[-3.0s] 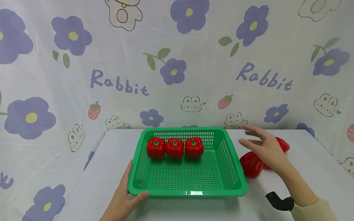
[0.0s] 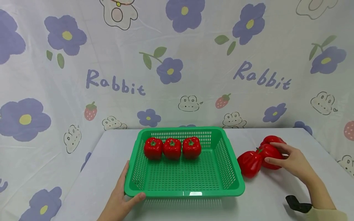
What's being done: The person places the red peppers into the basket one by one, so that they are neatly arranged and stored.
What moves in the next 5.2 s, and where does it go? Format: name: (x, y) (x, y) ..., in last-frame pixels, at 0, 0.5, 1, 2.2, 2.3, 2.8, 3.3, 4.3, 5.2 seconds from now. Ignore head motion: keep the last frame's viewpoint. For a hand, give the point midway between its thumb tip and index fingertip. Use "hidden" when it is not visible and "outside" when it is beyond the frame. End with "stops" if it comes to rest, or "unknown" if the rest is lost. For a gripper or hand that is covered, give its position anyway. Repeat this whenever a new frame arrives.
red bell pepper: (270, 157) (272, 152) (271, 145) (255, 144) (254, 144) (247, 145) (241, 146) (177, 164) (152, 164)
right hand: (262, 147) (266, 142) (268, 136) (253, 136) (252, 136) (246, 138) (241, 139) (185, 155) (161, 156)

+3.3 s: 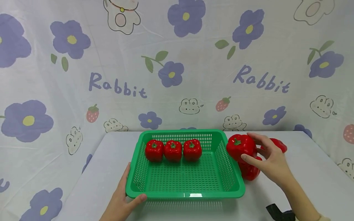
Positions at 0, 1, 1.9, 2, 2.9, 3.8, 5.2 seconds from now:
red bell pepper: (241, 149) (178, 166) (153, 166) stops
right hand: (242, 142) (186, 157) (162, 157) (162, 158) (163, 157) (162, 157) (202, 148)

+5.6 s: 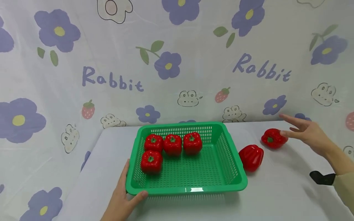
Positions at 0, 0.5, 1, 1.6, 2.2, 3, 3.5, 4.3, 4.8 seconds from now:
red bell pepper: (274, 139) (274, 139) (274, 138) (274, 138) (275, 136) (275, 132) (262, 131) (229, 142) (203, 150)
right hand: (273, 123) (271, 129) (270, 132) (270, 133) (271, 131) (273, 129) (261, 129) (230, 137) (208, 144)

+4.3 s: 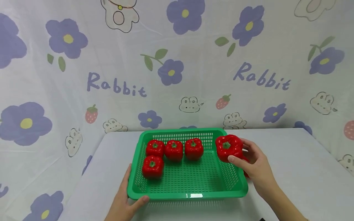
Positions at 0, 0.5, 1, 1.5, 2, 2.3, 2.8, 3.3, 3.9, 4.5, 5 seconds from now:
red bell pepper: (230, 149) (205, 155) (191, 159) (179, 164) (181, 162) (180, 163) (178, 165) (175, 165) stops
right hand: (231, 143) (209, 149) (195, 151) (185, 155) (186, 154) (185, 155) (183, 155) (178, 156) (178, 158) (180, 158) (181, 158)

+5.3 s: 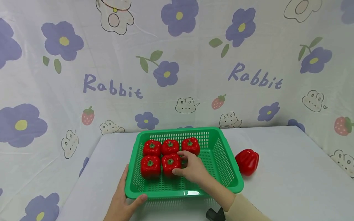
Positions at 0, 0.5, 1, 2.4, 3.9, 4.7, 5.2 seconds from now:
red bell pepper: (247, 162) (247, 162) (247, 162) (254, 160) (256, 158) (258, 145) (246, 142)
right hand: (178, 157) (178, 157) (180, 154) (250, 147) (251, 150) (256, 139) (247, 136)

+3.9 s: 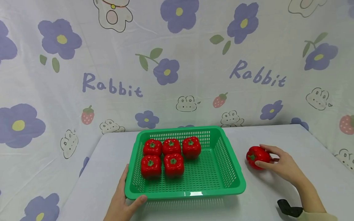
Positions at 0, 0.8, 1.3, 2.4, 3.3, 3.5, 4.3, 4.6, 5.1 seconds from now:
red bell pepper: (258, 158) (261, 145) (249, 142) (214, 161) (207, 170) (203, 167) (192, 163) (194, 164) (195, 163)
right hand: (253, 149) (259, 138) (250, 136) (216, 153) (208, 159) (204, 155) (195, 154) stops

